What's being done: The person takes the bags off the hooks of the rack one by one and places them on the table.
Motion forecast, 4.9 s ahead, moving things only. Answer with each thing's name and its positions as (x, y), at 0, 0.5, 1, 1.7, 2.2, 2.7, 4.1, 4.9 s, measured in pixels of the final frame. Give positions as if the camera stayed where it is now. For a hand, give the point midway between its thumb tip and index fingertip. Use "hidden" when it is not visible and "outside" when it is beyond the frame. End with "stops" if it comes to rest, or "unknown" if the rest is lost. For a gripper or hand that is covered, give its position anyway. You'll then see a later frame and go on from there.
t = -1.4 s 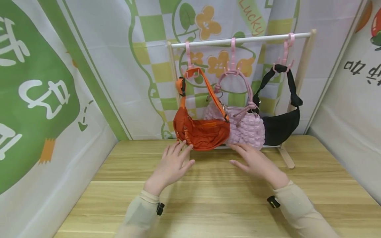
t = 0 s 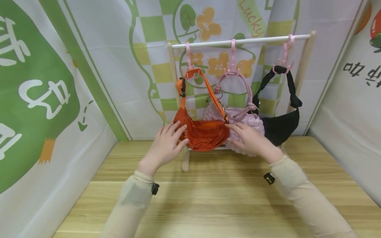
left hand: (182, 132) (180, 125) (178, 117) (174, 104) (175, 95) (174, 87) (173, 57) (182, 50)
right hand: (221, 133) (219, 123) (216, 116) (214, 106) (214, 102) (212, 98) (210, 92) (208, 89)

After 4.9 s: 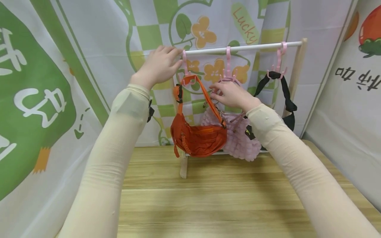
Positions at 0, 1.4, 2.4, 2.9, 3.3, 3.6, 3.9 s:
right hand: (204, 94) (204, 95) (204, 99) (201, 100) (201, 104) stops

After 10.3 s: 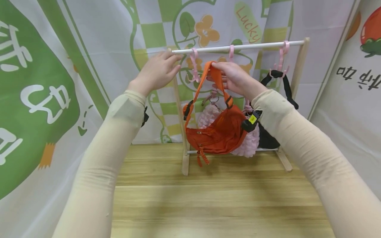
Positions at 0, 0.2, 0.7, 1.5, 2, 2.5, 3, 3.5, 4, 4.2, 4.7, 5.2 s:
orange waist bag: (218, 136) (218, 136) (219, 138) (217, 143) (217, 147) (220, 149) (218, 152) (219, 154) (216, 154) (214, 155) (213, 155) (211, 159)
left hand: (177, 64) (176, 66) (177, 74) (178, 85) unknown
right hand: (204, 67) (205, 69) (205, 71) (204, 75) (205, 78) (208, 81) (208, 84) (209, 85) (211, 87) (211, 88) (213, 92) (216, 99)

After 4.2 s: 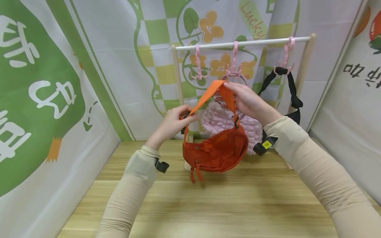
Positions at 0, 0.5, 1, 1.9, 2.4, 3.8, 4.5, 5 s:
orange waist bag: (217, 152) (215, 152) (214, 156) (212, 158) (210, 156) (210, 154) (208, 153) (208, 151)
left hand: (191, 117) (190, 114) (188, 111) (183, 111) (180, 110) (175, 113) (172, 114) (169, 118)
right hand: (214, 85) (216, 90) (219, 96) (220, 103) (222, 106) (229, 112) stops

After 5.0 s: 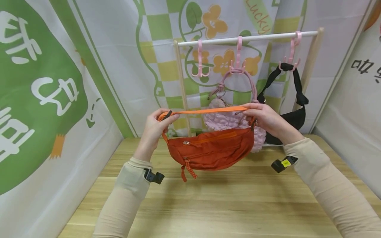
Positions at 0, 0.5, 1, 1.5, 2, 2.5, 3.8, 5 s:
orange waist bag: (211, 149) (211, 147) (209, 146) (208, 145) (207, 146) (205, 147) (197, 159) (189, 172)
left hand: (171, 115) (170, 116) (168, 116) (164, 117) (161, 118) (157, 120) (149, 131) (144, 143)
right hand: (235, 111) (238, 111) (236, 112) (241, 113) (239, 119) (238, 121) (236, 130) (225, 144)

